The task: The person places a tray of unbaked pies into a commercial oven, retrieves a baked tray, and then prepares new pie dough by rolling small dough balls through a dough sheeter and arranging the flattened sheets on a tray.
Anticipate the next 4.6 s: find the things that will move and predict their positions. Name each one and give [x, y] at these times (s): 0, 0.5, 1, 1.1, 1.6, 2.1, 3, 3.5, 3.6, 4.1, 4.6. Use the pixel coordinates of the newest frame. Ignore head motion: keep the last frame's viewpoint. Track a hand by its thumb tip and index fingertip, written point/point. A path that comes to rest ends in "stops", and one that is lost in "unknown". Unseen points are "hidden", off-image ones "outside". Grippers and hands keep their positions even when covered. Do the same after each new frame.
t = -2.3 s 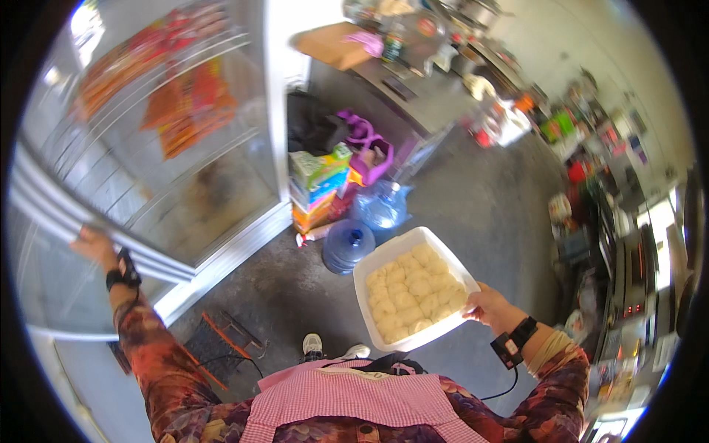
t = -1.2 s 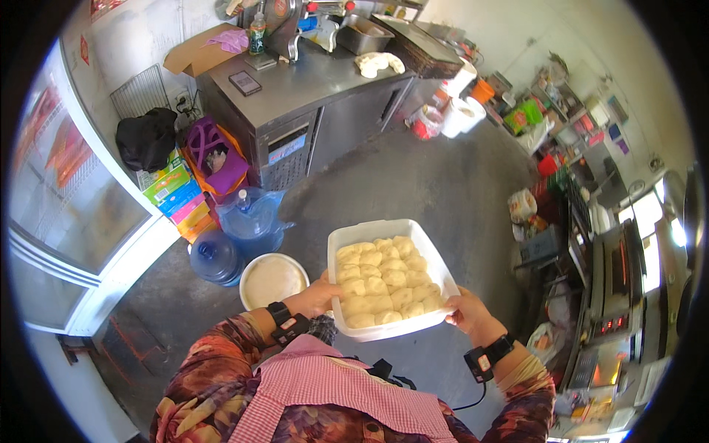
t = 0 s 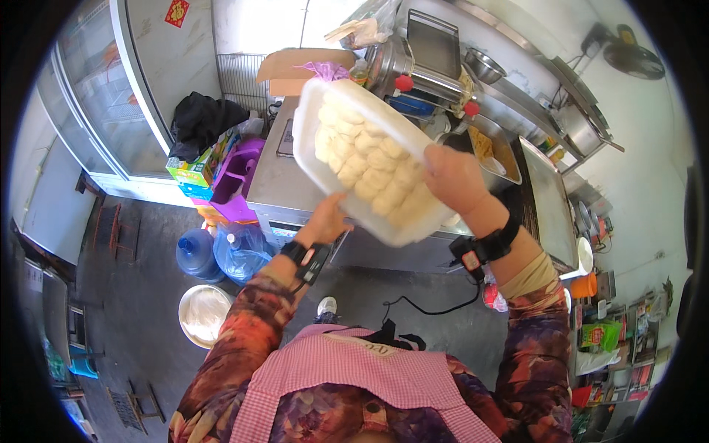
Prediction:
white plastic dough tub: [371, 162] [376, 163] [382, 170] [382, 170] [391, 161] [384, 123] [507, 23] outside stops
slab of joined dough balls: [369, 158] [370, 171] [372, 177] [373, 176] [356, 201] [383, 179] stops
left hand: [343, 198]/[350, 197] [362, 170]/[379, 165] [375, 184]/[380, 178] [378, 185]/[381, 179] [384, 208]/[385, 209] [381, 216]/[382, 218] [382, 218]/[383, 220] [373, 218]/[371, 215] [359, 170]/[359, 167] outside outside
right hand: [429, 174]/[431, 171] [418, 206]/[417, 203] [425, 209]/[423, 207] [427, 210]/[425, 208] [434, 192]/[435, 192] [430, 138]/[432, 139] [571, 76]/[568, 69] [546, 13]/[545, 8] [531, 23]/[534, 15] [547, 156]/[558, 135] [583, 301]/[593, 289]

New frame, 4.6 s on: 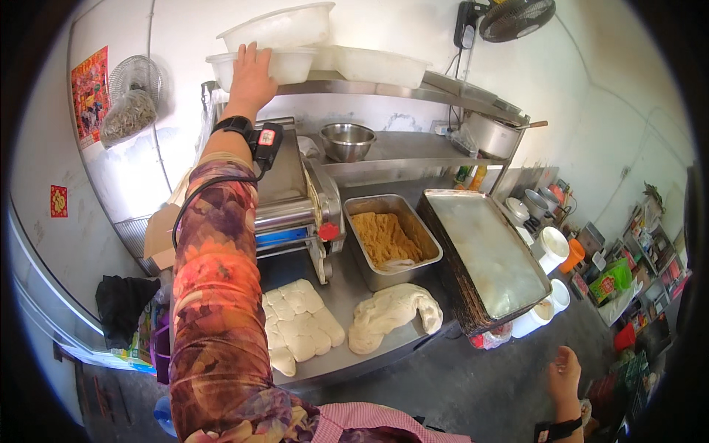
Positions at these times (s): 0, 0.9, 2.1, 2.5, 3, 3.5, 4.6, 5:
left hand: [267, 76]/[269, 41] [338, 106]/[335, 89] unknown
right hand: [553, 367]/[561, 348] [578, 396]/[587, 383] unknown

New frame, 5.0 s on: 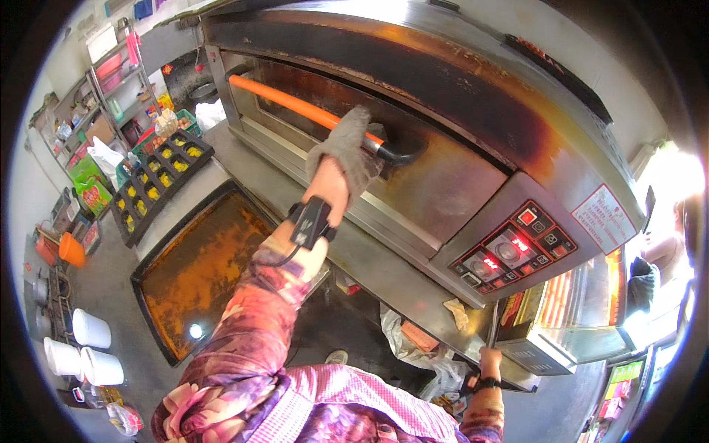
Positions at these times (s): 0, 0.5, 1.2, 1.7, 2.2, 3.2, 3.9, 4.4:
grey oven mitt: [346, 153] [347, 186] [288, 294] [376, 155] [370, 169] [252, 381] [102, 394] [132, 153]
metal tongs: [493, 327] [505, 384] [515, 377] [518, 361] [509, 353] [388, 397] outside [587, 430]
oven door with orange handle: [349, 150] [342, 161] [311, 204] stops
tray of baked flat pies: hidden hidden [419, 146] [419, 146] [404, 156] [299, 294] [196, 340] [412, 105]
left hand: [354, 124]/[366, 122] [337, 204]/[342, 203] [308, 284]/[307, 273] [395, 170]/[395, 148] [378, 189]/[379, 178] [264, 375]/[271, 368] [110, 403]/[103, 386] [140, 195]/[141, 164]
right hand: [481, 349]/[483, 353] [479, 421]/[483, 418] [478, 417]/[484, 415] [479, 400]/[487, 399] [476, 399]/[484, 394] [402, 423]/[408, 423] outside outside

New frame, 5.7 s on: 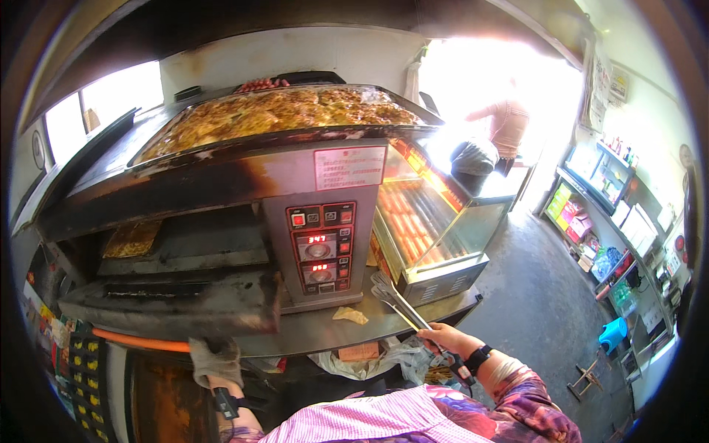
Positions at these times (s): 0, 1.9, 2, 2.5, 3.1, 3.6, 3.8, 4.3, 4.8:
grey oven mitt: [216, 361] [336, 348] [336, 348] hidden hidden hidden hidden hidden hidden
oven door with orange handle: [172, 301] [330, 339] [330, 339] hidden hidden hidden hidden hidden hidden
left hand: [223, 340]/[206, 334] [413, 351]/[417, 350] [448, 357]/[453, 356] unknown
right hand: [418, 332]/[420, 339] [611, 422]/[598, 407] [618, 425]/[605, 410] unknown

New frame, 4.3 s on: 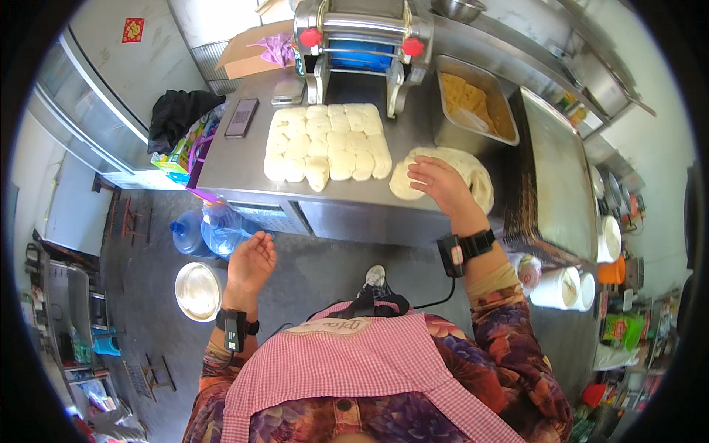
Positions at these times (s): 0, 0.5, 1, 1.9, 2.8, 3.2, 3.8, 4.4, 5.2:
small dough ball: hidden [368, 105] [367, 108] [351, 88] stops
small dough ball: hidden hidden hidden [377, 143] [372, 121] [361, 127] stops
small dough ball: hidden hidden hidden [341, 128] [338, 107] [315, 97] [339, 100] stops
small dough ball: hidden hidden hidden hidden hidden [393, 130] [361, 105] stops
oval dough piece: hidden hidden hidden hidden hidden hidden [377, 152] [395, 146] [389, 125]
left hand: [254, 238]/[259, 235] [300, 127]/[308, 127] [359, 92]/[359, 95] [343, 101]/[338, 90] [339, 70]/[335, 69] [310, 61]/[316, 60] [370, 131]/[368, 115] [377, 154]/[381, 129] [366, 167]/[371, 152]
right hand: [424, 165]/[416, 160] [369, 97]/[376, 102] [362, 105]/[365, 95] [361, 111]/[363, 95] [371, 93]/[376, 65] [384, 108]/[382, 102] [376, 132]/[381, 125] [402, 122]/[404, 111] [397, 157]/[386, 147]

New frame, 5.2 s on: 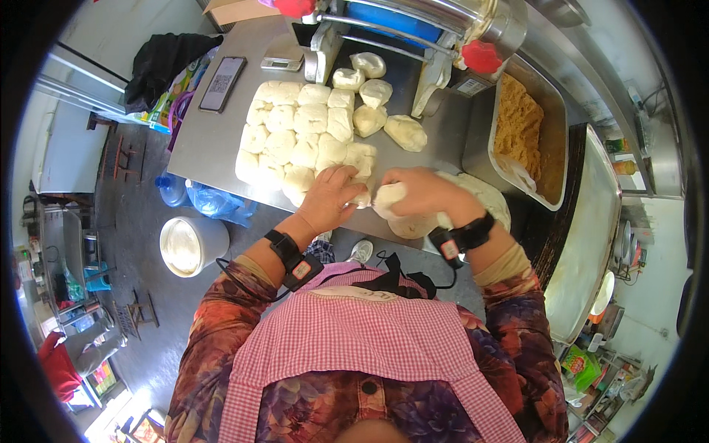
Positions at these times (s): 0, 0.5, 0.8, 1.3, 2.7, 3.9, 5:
small dough ball: [390, 199] [417, 158] stops
oblong dough piece: [360, 158] [355, 171] [363, 201] [451, 215] [385, 145] [456, 110] [382, 126]
left hand: [353, 207]/[364, 190] [344, 224]/[358, 215] [341, 222]/[349, 208] [360, 217]/[362, 196] [335, 198]/[394, 77] [439, 104]/[442, 87] [366, 125]/[370, 97]
right hand: [395, 212]/[386, 186] [352, 179]/[363, 153] [372, 210]/[365, 190] [472, 232]/[457, 184] [409, 152]/[407, 108] [588, 59]/[561, 49] [497, 16]/[474, 17]

